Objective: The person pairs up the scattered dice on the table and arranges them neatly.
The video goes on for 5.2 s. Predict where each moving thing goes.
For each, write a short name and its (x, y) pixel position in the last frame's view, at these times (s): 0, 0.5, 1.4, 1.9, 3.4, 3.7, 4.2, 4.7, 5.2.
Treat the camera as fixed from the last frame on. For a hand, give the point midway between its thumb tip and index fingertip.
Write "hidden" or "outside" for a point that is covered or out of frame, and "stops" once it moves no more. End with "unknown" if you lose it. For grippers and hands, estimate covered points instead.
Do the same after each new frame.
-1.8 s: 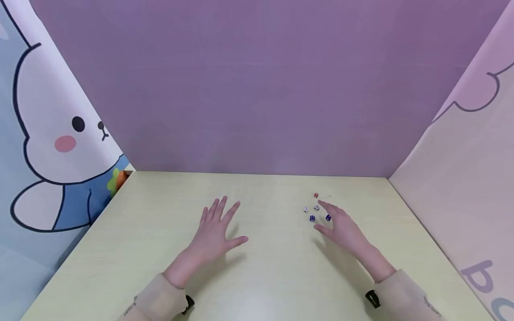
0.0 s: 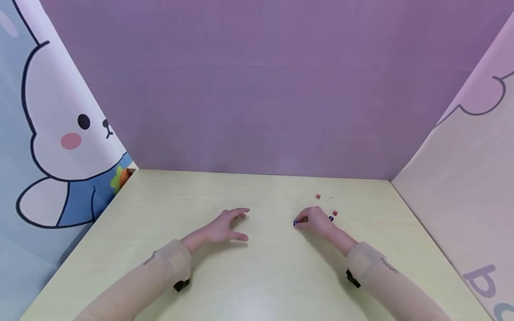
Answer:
blue die: (295, 223) (278, 228) (255, 229) stops
blue die: (331, 218) (331, 218) (331, 218) (331, 218) (331, 218) (329, 219) (321, 222) (311, 230) (297, 235)
right hand: (294, 225) (276, 231) (254, 233) (255, 232) (334, 224) (330, 223) (322, 225) (312, 233) (298, 238)

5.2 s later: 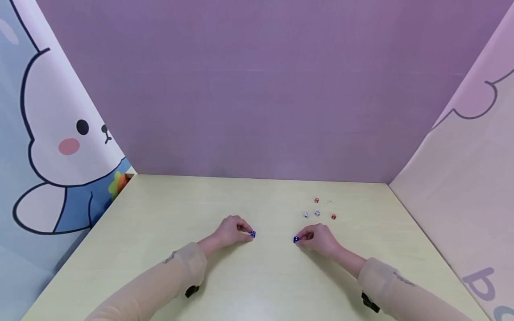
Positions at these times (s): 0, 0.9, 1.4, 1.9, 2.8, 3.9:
blue die: (296, 239) (267, 236) (259, 234) stops
right hand: (296, 242) (267, 239) (259, 236) (257, 236) (294, 215) (307, 216)

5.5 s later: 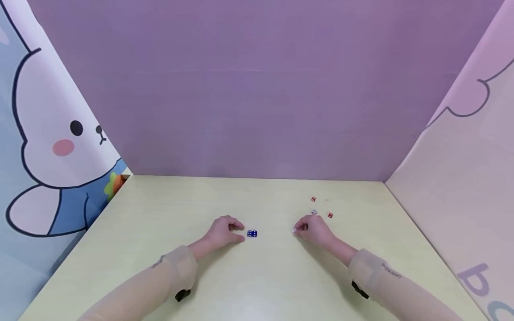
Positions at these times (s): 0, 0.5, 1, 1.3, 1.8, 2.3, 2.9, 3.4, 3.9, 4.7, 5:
white die: (294, 231) (285, 239) (271, 244) (258, 246) (250, 245) stops
left hand: (243, 234) (240, 241) (244, 246) stops
right hand: (294, 233) (284, 241) (269, 247) (258, 248) (249, 246) (247, 245) (263, 234) (290, 221) (310, 209) (316, 211) (312, 214)

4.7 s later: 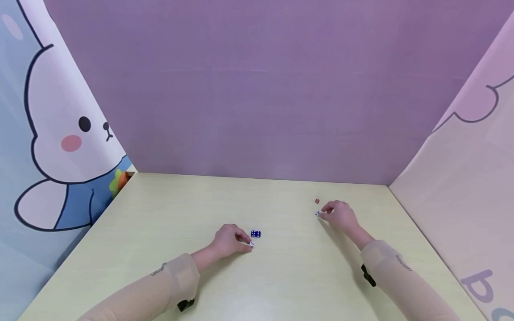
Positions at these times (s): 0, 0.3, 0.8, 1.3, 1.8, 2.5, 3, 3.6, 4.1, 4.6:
white die: (318, 214) (316, 214) (308, 216) (298, 224) (290, 234) (269, 244) (259, 243) stops
right hand: (320, 213) (317, 216) (308, 218) (299, 226) (290, 237) (269, 247) (260, 245) (258, 245) (274, 233) (301, 213)

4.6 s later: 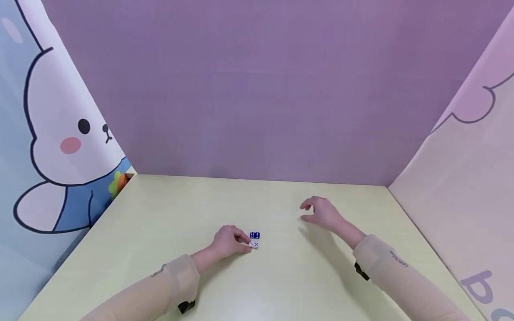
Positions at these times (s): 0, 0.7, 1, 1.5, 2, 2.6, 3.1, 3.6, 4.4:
red die: (316, 202) (316, 202) (316, 202) (314, 203) (310, 207) (303, 217) (299, 230) (283, 250) (257, 259)
left hand: (249, 247) (249, 247) (249, 247) (249, 247) (249, 247) (250, 247) (248, 248) (246, 249) (250, 261)
right hand: (300, 214) (316, 200) (316, 201) (314, 204) (309, 208) (303, 219) (298, 231) (283, 252) (256, 261)

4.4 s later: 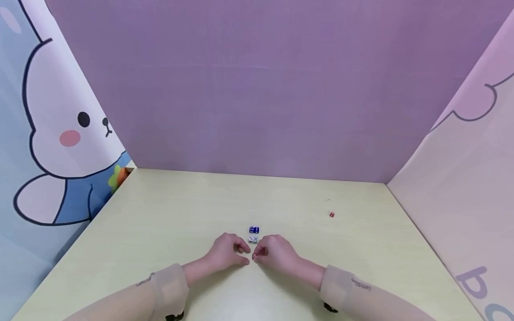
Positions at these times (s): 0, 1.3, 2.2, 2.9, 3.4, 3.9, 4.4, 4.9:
red die: (332, 214) (332, 214) (332, 214) (331, 214) (321, 216) (310, 225) (300, 236) (288, 247)
right hand: (253, 258) (281, 235) (333, 213) (331, 217) (320, 218) (310, 226) (299, 237) (287, 249)

